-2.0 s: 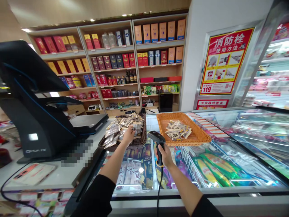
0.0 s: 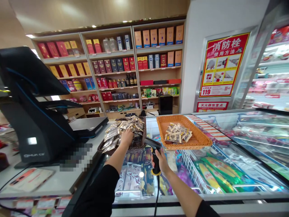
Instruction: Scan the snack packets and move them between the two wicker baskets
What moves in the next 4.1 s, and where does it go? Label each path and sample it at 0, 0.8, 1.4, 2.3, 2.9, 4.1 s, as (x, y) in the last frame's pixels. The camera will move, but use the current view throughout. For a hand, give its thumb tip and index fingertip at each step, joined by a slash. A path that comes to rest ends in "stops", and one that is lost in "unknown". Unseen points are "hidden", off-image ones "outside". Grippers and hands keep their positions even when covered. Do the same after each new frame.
small snack packet: hidden hidden (130, 130) (137, 130) (139, 132) hidden
left hand: (133, 136)/(134, 136) (129, 134)/(129, 126) (133, 132)/(131, 129) (138, 136)/(138, 134) (137, 138)/(137, 139) (116, 136)/(116, 134)
right hand: (155, 149)/(153, 151) (155, 149)/(154, 153) (155, 150)/(154, 152) (157, 151)/(157, 156) (157, 152)/(157, 158) (158, 148)/(156, 151)

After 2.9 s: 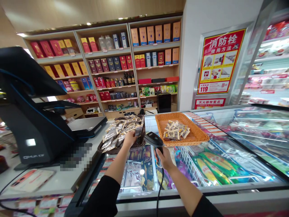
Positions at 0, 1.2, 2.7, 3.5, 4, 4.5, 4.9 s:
black and yellow barcode scanner: (156, 144) (157, 144) (153, 144) (175, 140) (174, 138) (160, 144) (159, 144)
small snack packet: hidden (113, 131) (136, 130) (153, 126) hidden hidden hidden
small snack packet: hidden hidden hidden hidden hidden (129, 136) (138, 130)
left hand: (137, 137)/(137, 137) (115, 135)/(115, 133) (137, 131)/(137, 129) (153, 129)/(156, 125) (160, 135)/(165, 133) (131, 139)/(128, 136) (138, 129)/(135, 125)
right hand: (156, 149)/(156, 155) (156, 146)/(155, 148) (153, 151)/(153, 151) (176, 140)/(173, 142) (175, 140)/(172, 143) (161, 145)/(160, 147) (159, 147)/(159, 149)

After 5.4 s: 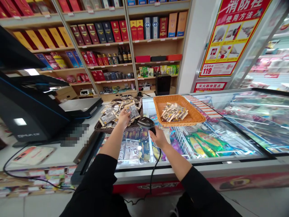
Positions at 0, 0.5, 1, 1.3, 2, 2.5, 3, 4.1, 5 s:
black and yellow barcode scanner: (148, 125) (153, 124) (178, 120) (175, 119) (155, 126) (154, 125) (147, 126) (175, 120) (156, 124)
small snack packet: (133, 112) (133, 112) (164, 115) hidden hidden hidden hidden hidden hidden
small snack packet: hidden hidden hidden hidden (125, 119) (132, 109) hidden hidden hidden
left hand: (132, 112)/(129, 108) (132, 111)/(129, 108) (165, 116)/(167, 117) (158, 117)/(163, 115) (128, 122)/(120, 118) (131, 110)/(130, 108) unknown
right hand: (149, 131)/(149, 132) (153, 128)/(154, 130) (179, 121)/(175, 123) (175, 121)/(171, 124) (156, 126)/(155, 128) (153, 127)/(154, 131) (147, 132)/(147, 132) (175, 121)/(172, 123) (156, 125)/(156, 127)

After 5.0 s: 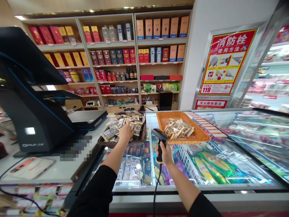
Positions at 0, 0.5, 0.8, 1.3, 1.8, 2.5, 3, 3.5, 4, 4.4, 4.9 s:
black and yellow barcode scanner: (160, 140) (154, 141) (150, 141) (150, 141) (180, 138) (164, 137) (165, 137) (151, 140) (148, 142) (173, 137) (180, 137)
small snack packet: hidden (129, 123) (132, 125) (132, 125) (163, 126) hidden hidden hidden hidden hidden hidden
small snack packet: hidden hidden hidden hidden hidden hidden (134, 124) (136, 125) (136, 126) (146, 116) hidden
left hand: (133, 130)/(130, 125) (129, 125)/(128, 125) (134, 127)/(129, 128) (134, 127)/(129, 128) (158, 128)/(162, 126) (141, 129)/(141, 126) (137, 128)/(134, 125) (134, 123)/(133, 122) (135, 123)/(134, 123) (148, 123)/(149, 119) (174, 134)/(174, 132)
right hand: (161, 141)/(160, 144) (154, 147)/(154, 149) (151, 149)/(151, 150) (151, 149)/(151, 149) (179, 140)/(176, 142) (165, 140)/(163, 142) (164, 141)/(162, 143) (152, 147)/(152, 146) (150, 149)/(150, 146) (173, 140)/(170, 142) (180, 139)/(176, 141)

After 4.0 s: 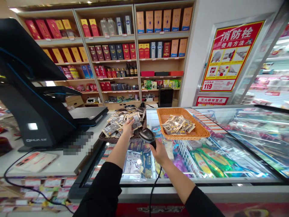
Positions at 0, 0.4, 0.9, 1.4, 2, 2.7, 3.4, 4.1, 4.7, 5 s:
black and yellow barcode scanner: (149, 137) (173, 133) (180, 133) (160, 135) (158, 137) (153, 136) (186, 134) (166, 133) (161, 134) (150, 136)
small snack packet: (136, 122) (147, 113) hidden hidden hidden hidden hidden hidden hidden hidden
left hand: (136, 119)/(134, 119) (149, 120)/(150, 116) (174, 130)/(174, 128) (136, 122)/(132, 122) (137, 123)/(132, 121) (138, 120)/(136, 120) (169, 130)/(173, 128) (146, 120)/(147, 118) (138, 126)/(136, 126) (137, 124)/(135, 124)
right hand: (150, 144)/(150, 141) (173, 135)/(170, 138) (180, 135)/(176, 137) (161, 137)/(160, 139) (158, 139)/(159, 141) (154, 143)/(153, 142) (186, 135)/(182, 137) (169, 135)/(166, 138) (159, 140)/(159, 143) (152, 145)/(151, 143)

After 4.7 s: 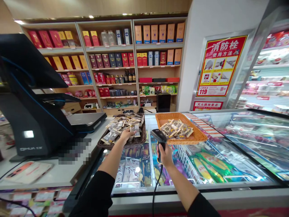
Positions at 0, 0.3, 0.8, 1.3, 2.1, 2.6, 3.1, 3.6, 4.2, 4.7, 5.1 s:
black and yellow barcode scanner: (160, 140) (149, 142) (149, 143) (182, 138) (161, 138) (159, 142) (159, 142) (151, 143) (158, 141) (201, 147) (180, 139)
small snack packet: (135, 130) (136, 128) (134, 129) (165, 126) hidden hidden hidden hidden hidden hidden hidden
small snack packet: hidden hidden hidden (138, 134) (138, 134) (139, 133) (136, 131) (132, 130) (133, 127) (178, 128) hidden
left hand: (137, 132)/(135, 131) (137, 130)/(134, 130) (136, 130)/(134, 130) (162, 131)/(165, 128) (138, 129)/(137, 129) (140, 137)/(136, 129) (138, 132)/(131, 129) (134, 127)/(133, 127) (132, 125)/(131, 125) (176, 134)/(185, 131) (150, 129)/(156, 126)
right hand: (159, 145)/(158, 148) (151, 151)/(151, 149) (151, 150)/(152, 150) (181, 140)/(177, 142) (162, 142)/(161, 145) (160, 143)/(160, 146) (160, 143)/(160, 147) (152, 150)/(152, 149) (161, 144)/(159, 146) (208, 147)/(197, 149) (184, 138)/(177, 142)

